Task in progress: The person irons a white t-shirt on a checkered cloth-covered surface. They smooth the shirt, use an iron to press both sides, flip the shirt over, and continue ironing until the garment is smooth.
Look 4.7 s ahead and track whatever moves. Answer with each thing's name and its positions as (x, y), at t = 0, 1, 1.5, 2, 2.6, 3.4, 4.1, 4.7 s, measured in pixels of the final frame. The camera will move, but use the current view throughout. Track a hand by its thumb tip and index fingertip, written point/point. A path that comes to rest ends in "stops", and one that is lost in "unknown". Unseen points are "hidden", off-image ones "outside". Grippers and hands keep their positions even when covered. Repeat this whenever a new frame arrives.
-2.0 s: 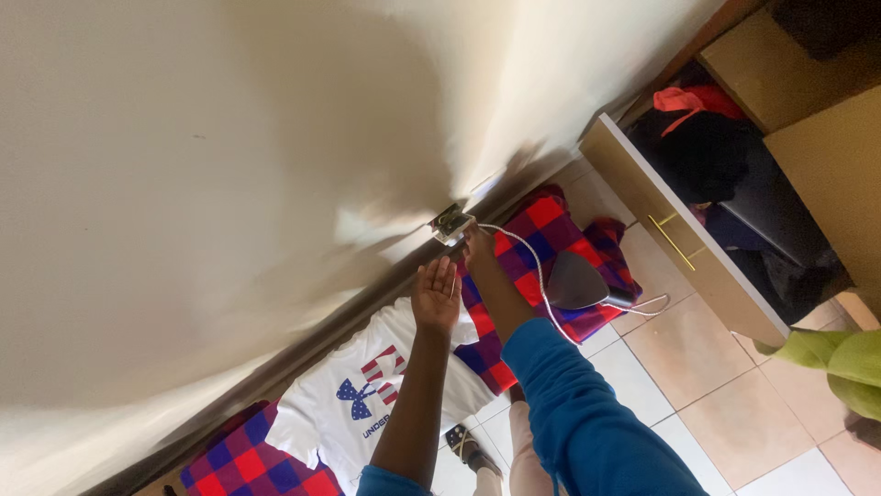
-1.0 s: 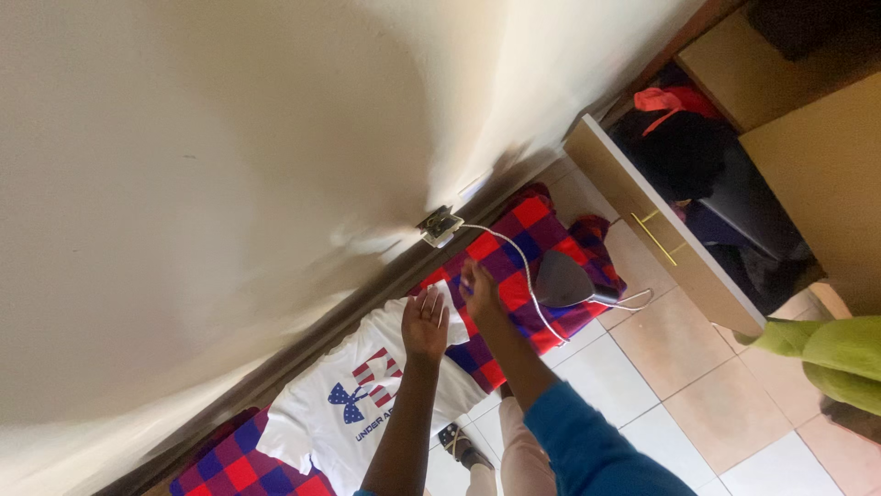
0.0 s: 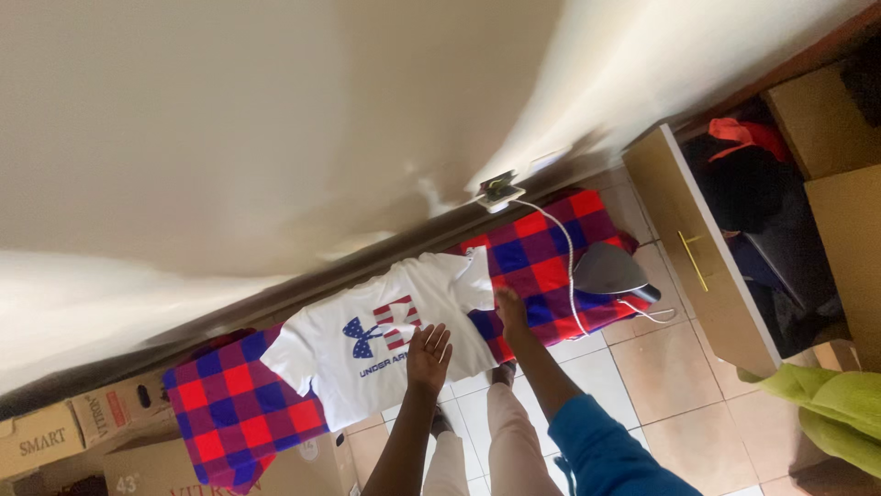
white t-shirt with logo: (380, 335) (334, 382) (300, 487) (291, 446) (264, 448) outside outside outside
left hand: (417, 331)/(433, 326) (389, 387)/(397, 367) (342, 458)/(336, 436) outside/(15, 495) outside/(197, 451) outside outside outside
right hand: (495, 285)/(494, 283) (409, 389)/(403, 382) (297, 485)/(295, 445) (369, 432)/(375, 401) (302, 460)/(290, 436) outside outside outside/(342, 470)

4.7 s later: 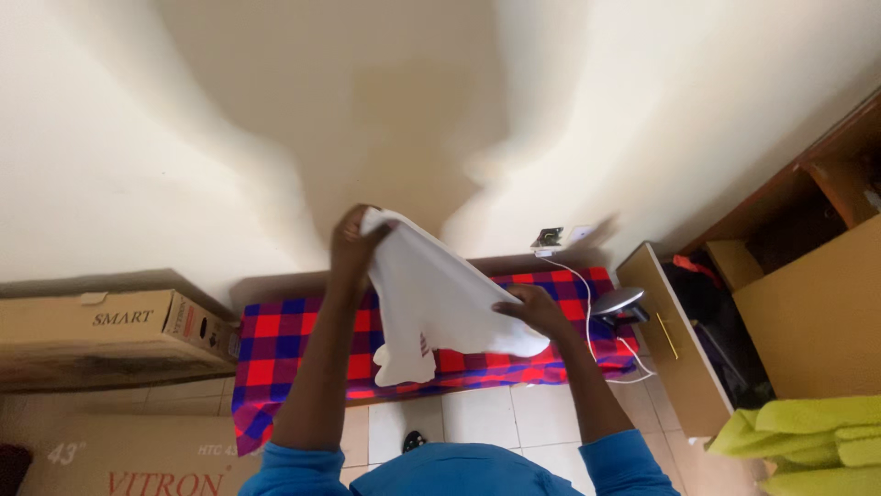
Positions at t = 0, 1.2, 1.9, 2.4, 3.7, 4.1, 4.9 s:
white t-shirt with logo: (434, 300) (442, 320) (449, 341) (465, 369) (468, 296) (471, 307) (466, 307)
left hand: (394, 226)/(386, 218) (292, 285)/(283, 284) (277, 314)/(270, 312) (318, 336)/(311, 332) (394, 273)/(389, 276) (399, 277)/(394, 282) (395, 279)/(385, 276)
right hand: (494, 308)/(498, 304) (593, 264)/(600, 258) (644, 276)/(655, 281) (633, 316)/(641, 312) (542, 240)/(540, 244) (538, 262)/(538, 266) (536, 264)/(539, 261)

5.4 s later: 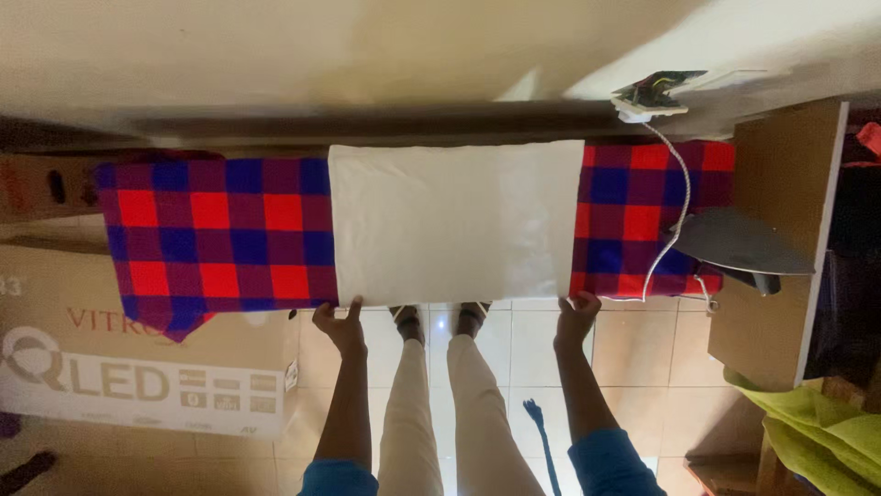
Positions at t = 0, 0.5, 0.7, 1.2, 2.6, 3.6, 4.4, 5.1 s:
white t-shirt with logo: (456, 223) (456, 235) (453, 247) (459, 224) stops
corded clothes iron: (741, 247) (741, 247) (741, 247) (741, 247) (741, 247) (724, 242) (588, 258) (588, 261)
left hand: (358, 294)/(325, 299) (342, 315)/(338, 317) (343, 325)/(338, 328) (364, 300)/(348, 285) (421, 243)/(392, 220) (521, 274)/(457, 229) (520, 273)/(457, 224) (520, 281)/(457, 223)
right hand: (560, 295)/(582, 289) (570, 302)/(575, 300) (569, 307)/(574, 306) (544, 292)/(566, 278) (655, 271)/(667, 266) (725, 252)/(746, 253) (594, 258)/(602, 256) (596, 263)/(608, 254)

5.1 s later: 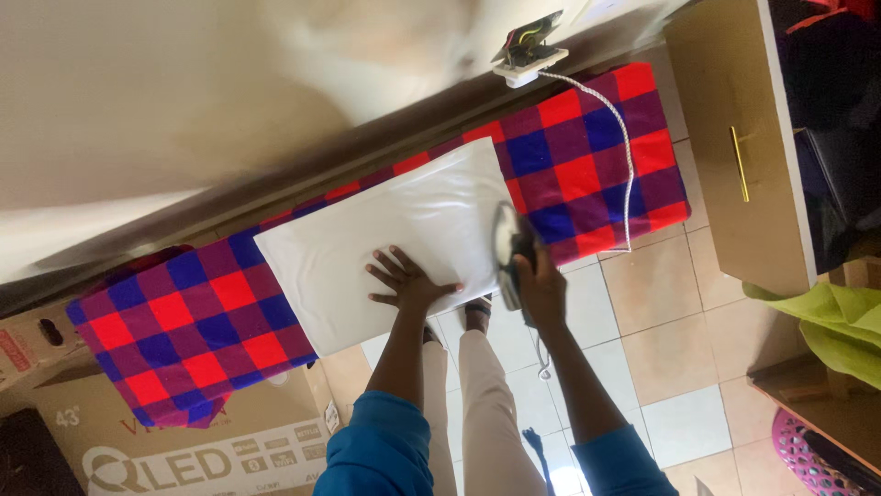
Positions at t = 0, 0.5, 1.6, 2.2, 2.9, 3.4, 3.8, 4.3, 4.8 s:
corded clothes iron: (512, 254) (481, 215) (464, 209) (435, 218) (389, 232) (389, 262) (380, 298) (318, 280) (304, 267)
left hand: (464, 286)/(387, 249) (464, 287)/(386, 248) (461, 284)/(383, 246) (393, 304)/(319, 275) (389, 306)/(313, 277) (388, 314)/(317, 275) (312, 330)/(277, 311) (261, 296)/(258, 296) (283, 295)/(272, 297)
right hand: (519, 255)/(533, 239) (480, 212)/(495, 209) (457, 215)/(470, 217) (430, 224)/(442, 227) (375, 244)/(391, 243) (371, 278)/(388, 270) (360, 313)/(374, 299) (297, 295)/(311, 278) (282, 281)/(299, 267)

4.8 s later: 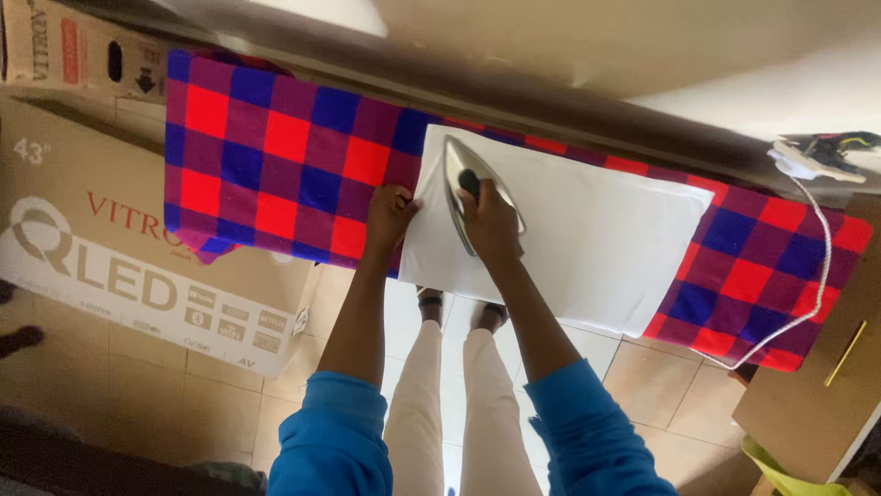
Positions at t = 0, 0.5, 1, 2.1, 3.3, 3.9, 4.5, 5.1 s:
corded clothes iron: (478, 194) (570, 291) (607, 323) (591, 291) (540, 226) (483, 187) (461, 197) (523, 199)
left hand: (418, 204)/(406, 199) (413, 208)/(400, 197) (558, 262)/(556, 222) (498, 233)/(476, 200) (438, 164)/(411, 148) (425, 131)/(413, 134) (423, 131)/(415, 132) (419, 130)/(405, 126)
right hand: (460, 196)/(476, 191) (576, 298)/(581, 304) (615, 332)/(618, 328) (576, 302)/(585, 300) (529, 230)/(543, 233) (462, 191)/(481, 188) (438, 202)/(456, 197) (517, 195)/(528, 204)

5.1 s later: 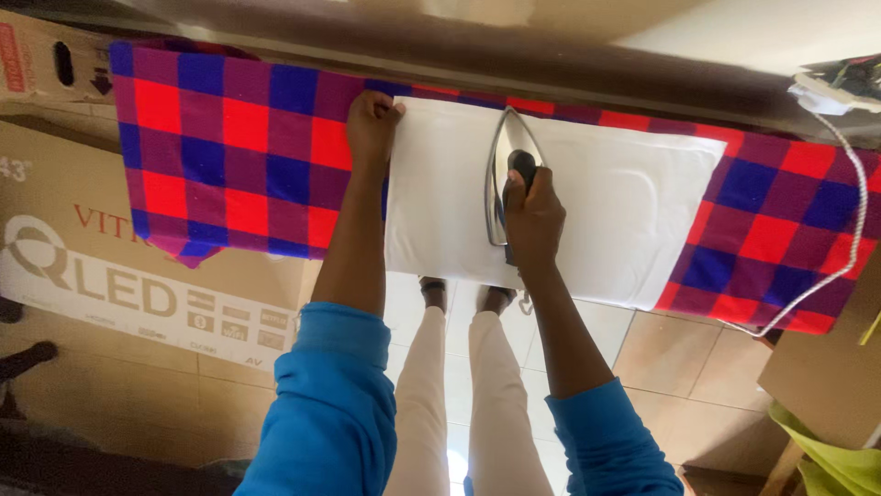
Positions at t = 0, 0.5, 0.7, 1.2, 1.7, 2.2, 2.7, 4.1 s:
corded clothes iron: (518, 176) (591, 183) (589, 197) (638, 227) (672, 213) (699, 200) (639, 235) (612, 272)
left hand: (403, 109)/(388, 106) (487, 173)/(478, 137) (488, 173)/(478, 138) (488, 172)/(476, 136) (488, 171)/(475, 136) (487, 173)/(474, 138) (489, 174)/(476, 138) (421, 235)/(385, 218)
right hand: (511, 173)/(524, 182) (598, 173)/(602, 187) (594, 192)/(601, 203) (647, 225)/(649, 238) (685, 207)/(686, 221) (713, 197)/(712, 214) (636, 242)/(642, 252) (585, 274)/(608, 286)

